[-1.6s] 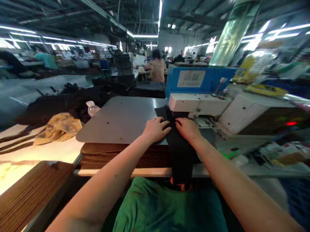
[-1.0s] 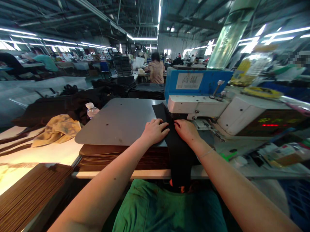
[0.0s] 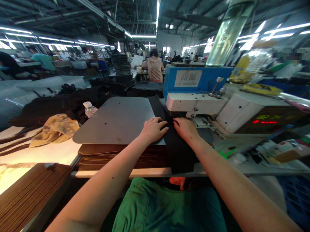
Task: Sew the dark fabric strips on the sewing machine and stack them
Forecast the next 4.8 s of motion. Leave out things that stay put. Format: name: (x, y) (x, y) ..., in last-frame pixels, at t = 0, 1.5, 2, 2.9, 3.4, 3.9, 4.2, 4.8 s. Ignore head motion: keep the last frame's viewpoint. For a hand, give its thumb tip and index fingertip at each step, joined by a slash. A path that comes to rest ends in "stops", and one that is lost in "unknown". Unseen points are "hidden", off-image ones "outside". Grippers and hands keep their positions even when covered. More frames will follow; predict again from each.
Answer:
dark fabric strip: (171, 130) (164, 117) (158, 107) (149, 128) (71, 204) (139, 175) (156, 168) (166, 201)
left hand: (168, 128)/(168, 123) (169, 129)/(168, 122) (161, 120)/(165, 117) (144, 167)/(146, 168) unknown
right hand: (174, 122)/(173, 120) (175, 122)/(173, 121) (175, 119)/(174, 121) (167, 156)/(158, 148) (176, 193)/(176, 195) (189, 175)/(187, 175) (174, 181)/(172, 176) (169, 182)/(163, 177)

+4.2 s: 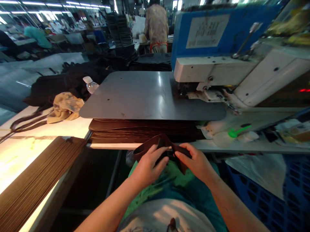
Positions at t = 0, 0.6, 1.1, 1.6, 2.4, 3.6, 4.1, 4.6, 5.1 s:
dark fabric strip: (160, 141) (169, 168) (169, 175) (170, 177) (168, 176) (148, 154) (136, 125) (142, 126) hidden
left hand: (166, 160)/(169, 149) (168, 159)/(172, 153) (166, 160)/(169, 164) (166, 161)/(167, 167) (165, 164)/(168, 166) (45, 150)/(41, 141) (69, 116)/(68, 114) (72, 121)/(67, 117) (49, 152)/(43, 156)
right hand: (177, 152)/(176, 149) (172, 153)/(167, 149) (169, 157)/(163, 156) (169, 155)/(166, 157) (170, 159)/(163, 157) unknown

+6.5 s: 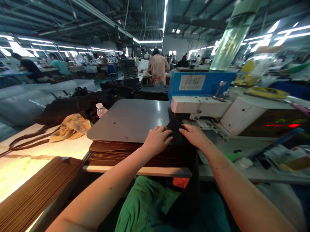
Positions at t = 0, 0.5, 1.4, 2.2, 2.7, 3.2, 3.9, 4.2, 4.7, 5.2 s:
dark fabric strip: (190, 161) (184, 157) (186, 161) (186, 161) (187, 160) (186, 158) (182, 146) (182, 144) (179, 139) (176, 132)
left hand: (172, 137)/(172, 132) (171, 137)/(171, 132) (172, 135)/(170, 130) (171, 133)/(170, 129) (171, 130)/(169, 127) (170, 128)/(169, 125) stops
right hand: (179, 129)/(176, 128) (191, 152)/(193, 154) (181, 129)/(179, 128) (180, 126)/(177, 126) (179, 123)/(176, 122) stops

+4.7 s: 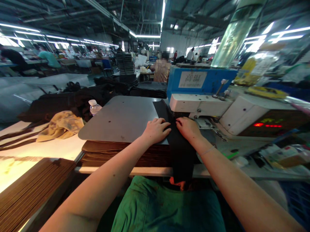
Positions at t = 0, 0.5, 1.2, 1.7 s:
dark fabric strip: (178, 139) (175, 132) (173, 127) (169, 119)

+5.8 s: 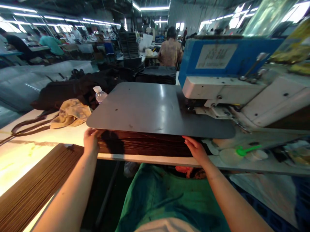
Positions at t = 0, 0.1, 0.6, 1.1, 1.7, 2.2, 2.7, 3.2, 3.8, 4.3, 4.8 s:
dark fabric strip: (143, 135) (147, 136) (150, 137) (149, 137) (148, 136) (148, 137) (145, 137) (147, 138) (143, 137) hidden hidden
dark fabric strip: hidden hidden hidden hidden hidden hidden hidden hidden hidden (1, 200) (97, 187)
left hand: (100, 129)/(98, 129) (123, 138)/(122, 136) (177, 148)/(178, 146) (176, 150)/(176, 150) (173, 149)/(174, 149) (179, 153)/(175, 153) (173, 154)/(173, 155) (178, 151)/(178, 152) (94, 153)/(95, 149) (42, 162)/(38, 169) (152, 168)/(156, 152)
right hand: (185, 141)/(181, 138) (186, 143)/(182, 137) (187, 144)/(183, 136) (182, 144)/(180, 141) (187, 137)/(186, 144) (180, 148)/(181, 149) (176, 152)/(176, 154) (181, 144)/(182, 144) (189, 143)/(189, 140) (180, 152)/(179, 149) (151, 170)/(144, 155)

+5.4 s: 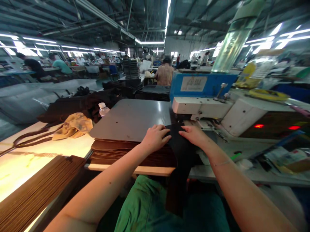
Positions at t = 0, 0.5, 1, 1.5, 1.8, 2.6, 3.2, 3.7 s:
dark fabric strip: (183, 161) (186, 158) (187, 157) (187, 157) (187, 155) (183, 146) (180, 140) (180, 135)
left hand: (170, 136)/(170, 130) (171, 132)/(171, 127) stops
right hand: (178, 132)/(175, 132) (179, 125)/(179, 122) stops

